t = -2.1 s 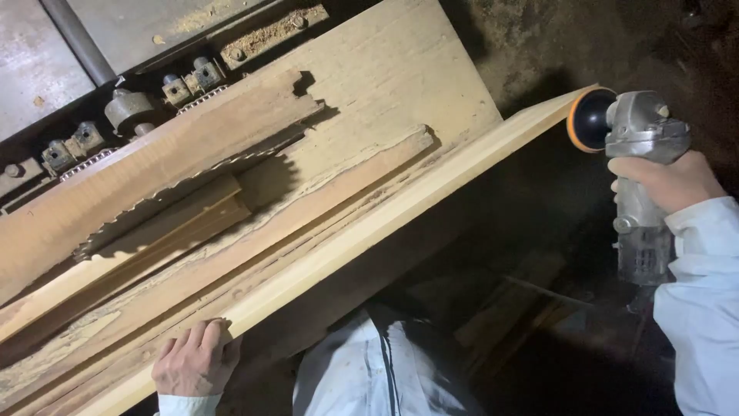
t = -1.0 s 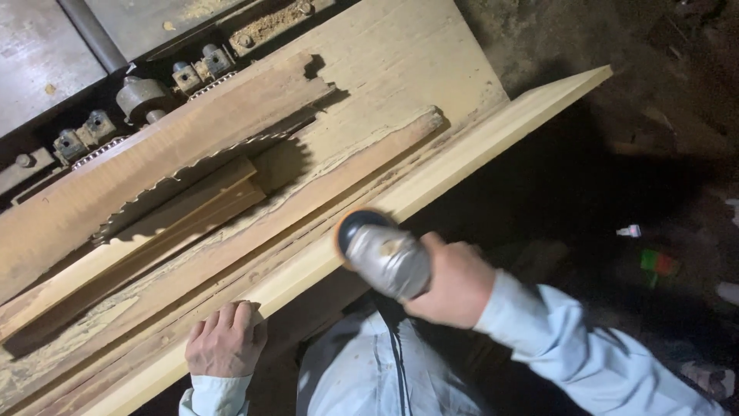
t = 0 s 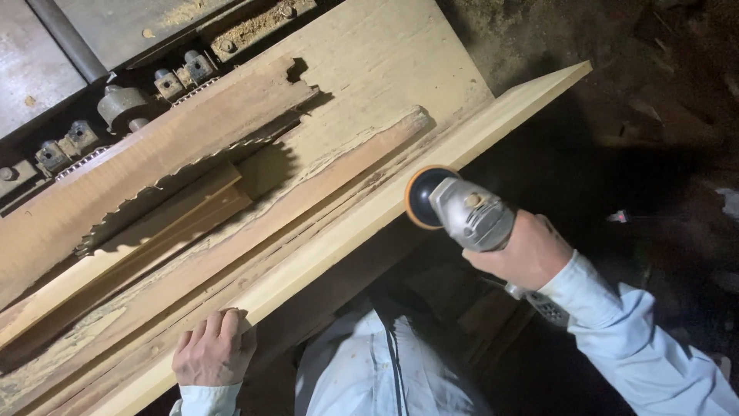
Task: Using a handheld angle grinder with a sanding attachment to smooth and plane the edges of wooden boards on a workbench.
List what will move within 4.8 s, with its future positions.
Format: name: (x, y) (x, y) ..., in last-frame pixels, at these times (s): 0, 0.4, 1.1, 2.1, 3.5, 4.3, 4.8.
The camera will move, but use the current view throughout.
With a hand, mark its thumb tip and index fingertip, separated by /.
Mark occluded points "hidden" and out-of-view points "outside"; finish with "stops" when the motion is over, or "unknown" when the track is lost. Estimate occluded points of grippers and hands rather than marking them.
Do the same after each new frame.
angle grinder with orange sanding pad: (482, 223) (510, 204) (562, 165) (637, 120) (536, 188) (391, 289) (396, 288)
long wide pale wooden board: (331, 244) (335, 242) (338, 239) (344, 233) (331, 240) (286, 277) (303, 266)
right hand: (468, 256)/(488, 254) (489, 235)/(517, 243) (534, 190)/(548, 196) (604, 132)/(613, 142) (514, 216)/(542, 226) (388, 322)/(405, 290) (392, 318)/(409, 289)

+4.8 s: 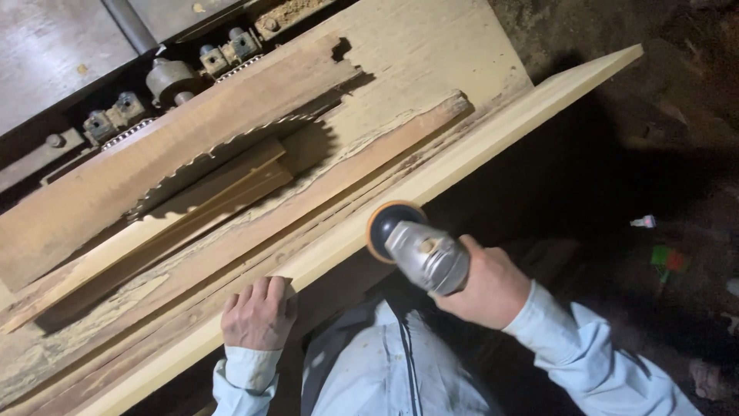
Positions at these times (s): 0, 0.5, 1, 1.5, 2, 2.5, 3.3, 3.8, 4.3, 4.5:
angle grinder with orange sanding pad: (436, 265) (526, 210) (577, 180) (630, 143) (690, 104) (686, 90) (507, 186) (487, 221) (639, 125) (694, 94)
long wide pale wooden board: (341, 243) (362, 225) (373, 219) (382, 212) (384, 216) (378, 220) (381, 215) (381, 214) (383, 221) (380, 214)
left hand: (278, 284)/(278, 296) (278, 282)/(274, 297) (279, 289)/(274, 293) (270, 278)/(272, 296) (268, 293)/(269, 298) (266, 302)/(271, 299) (277, 294)/(274, 291) (272, 293)/(272, 296) (265, 313)/(269, 299) (268, 292)/(272, 289)
right hand: (432, 294)/(450, 267) (505, 243)/(540, 251) (550, 207)/(568, 214) (600, 164)/(608, 169) (654, 116)/(660, 123) (651, 106)/(658, 113) (498, 220)/(522, 215) (488, 251)/(506, 220) (610, 152)/(619, 150) (662, 113)/(669, 117)

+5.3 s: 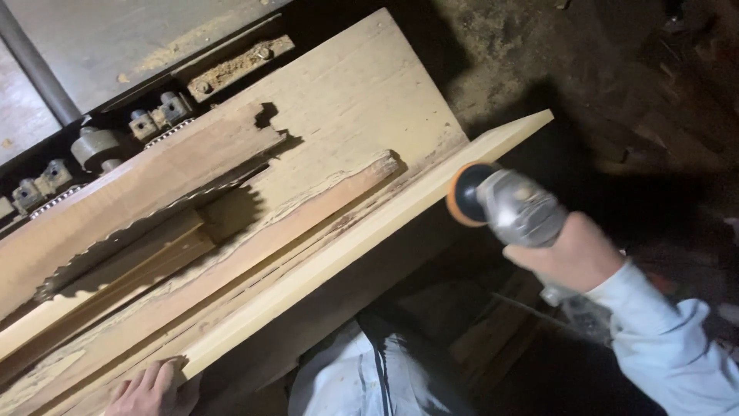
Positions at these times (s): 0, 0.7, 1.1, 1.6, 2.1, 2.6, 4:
angle grinder with orange sanding pad: (531, 222) (609, 169) (508, 212) (388, 291) (361, 331) (548, 290) (540, 381)
long wide pale wooden board: (323, 262) (319, 268) (302, 286) (237, 330) (230, 336) (237, 338) (217, 356)
left hand: (181, 378)/(180, 362) (187, 381)/(184, 370) (195, 378)/(194, 366) (190, 362)/(188, 377) (183, 368)/(182, 383) (221, 361)/(188, 365) (227, 374)/(209, 363)
right hand: (510, 252)/(518, 252) (583, 186)/(592, 187) (486, 245)/(508, 253) (372, 329)/(390, 312) (352, 372)/(376, 332) (517, 310)/(525, 318) (501, 339)/(508, 336)

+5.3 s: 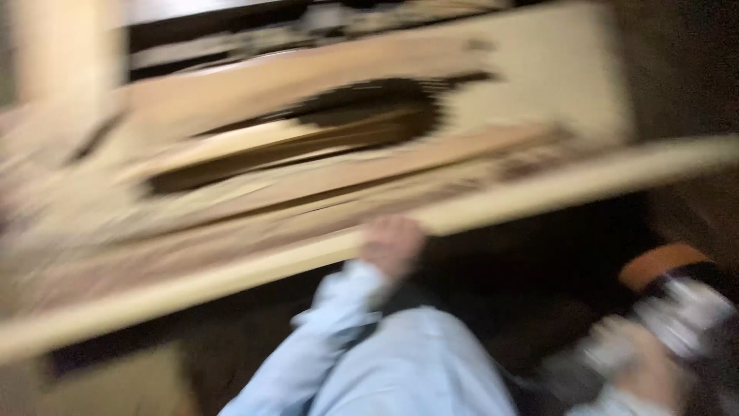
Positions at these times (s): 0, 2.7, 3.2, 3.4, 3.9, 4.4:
angle grinder with orange sanding pad: (664, 324) hidden hidden hidden (632, 352) (606, 326)
long wide pale wooden board: (369, 239) outside outside outside outside hidden
narrow rough-edged wooden plank: (318, 191) (318, 191) (386, 199) (406, 230) (407, 253) (390, 237)
left hand: (404, 240)/(408, 241) (267, 135)/(287, 136) (360, 236)/(343, 199) (374, 278)/(359, 236) (349, 287)/(345, 285) (285, 259)/(281, 253)

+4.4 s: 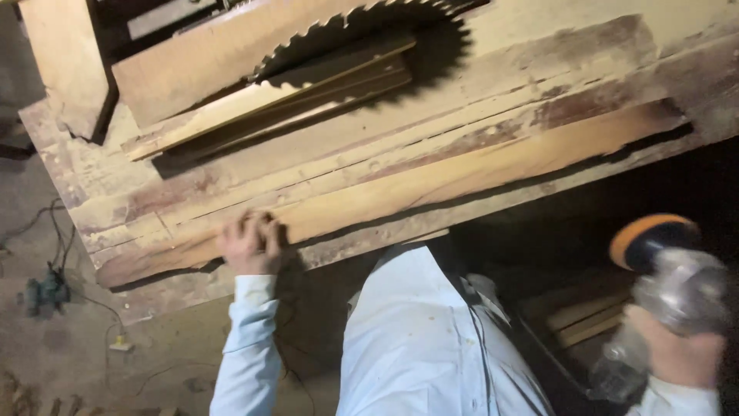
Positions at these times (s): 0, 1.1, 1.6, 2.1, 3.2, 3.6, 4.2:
angle grinder with orange sanding pad: (673, 300) (634, 159) (574, 166) (393, 225) (577, 175) (365, 223) (189, 283)
narrow rough-edged wooden plank: (398, 192) (377, 197) (378, 193) (353, 200) (377, 199) (313, 210) (283, 232)
left hand: (279, 221)/(273, 214) (288, 237)/(259, 214) (287, 236)/(257, 213) (277, 229)/(255, 214) (274, 228)/(256, 216) (197, 245)/(183, 234) (139, 257)/(130, 249)
right hand: (629, 308)/(659, 290) (599, 174)/(609, 176) (546, 189)/(558, 189) (395, 252)/(414, 235) (545, 196)/(566, 196) (335, 249)/(375, 227) (173, 316)/(217, 284)

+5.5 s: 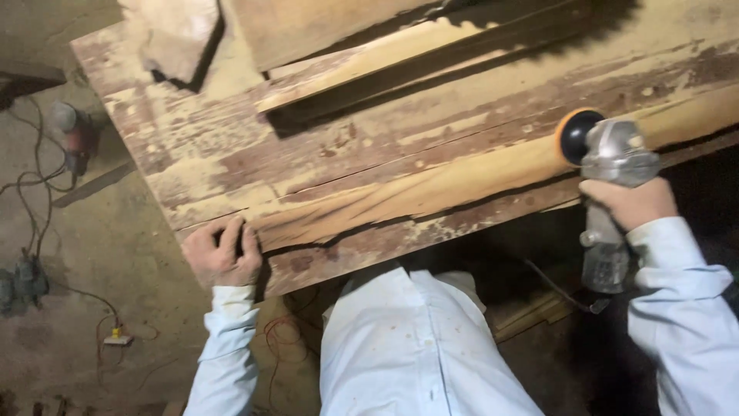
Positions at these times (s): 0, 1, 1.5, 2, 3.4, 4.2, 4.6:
angle grinder with orange sanding pad: (614, 173) (452, 211) (697, 150) (690, 202) (374, 304) (437, 278) (560, 239)
narrow rough-edged wooden plank: (479, 176) (487, 175) (526, 159) (495, 181) (431, 218) (497, 192) (511, 190)
left hand: (246, 221)/(244, 217) (248, 222)/(242, 216) (249, 215)/(247, 215) (285, 266)/(244, 253) (248, 297)/(248, 282) (247, 291)/(246, 279) (242, 293)/(243, 283)
right hand: (584, 187)/(602, 184) (430, 248)/(459, 222) (662, 170)/(669, 169) (654, 226)/(656, 228) (367, 350)/(391, 297) (422, 317)/(452, 283) (526, 270)/(551, 247)

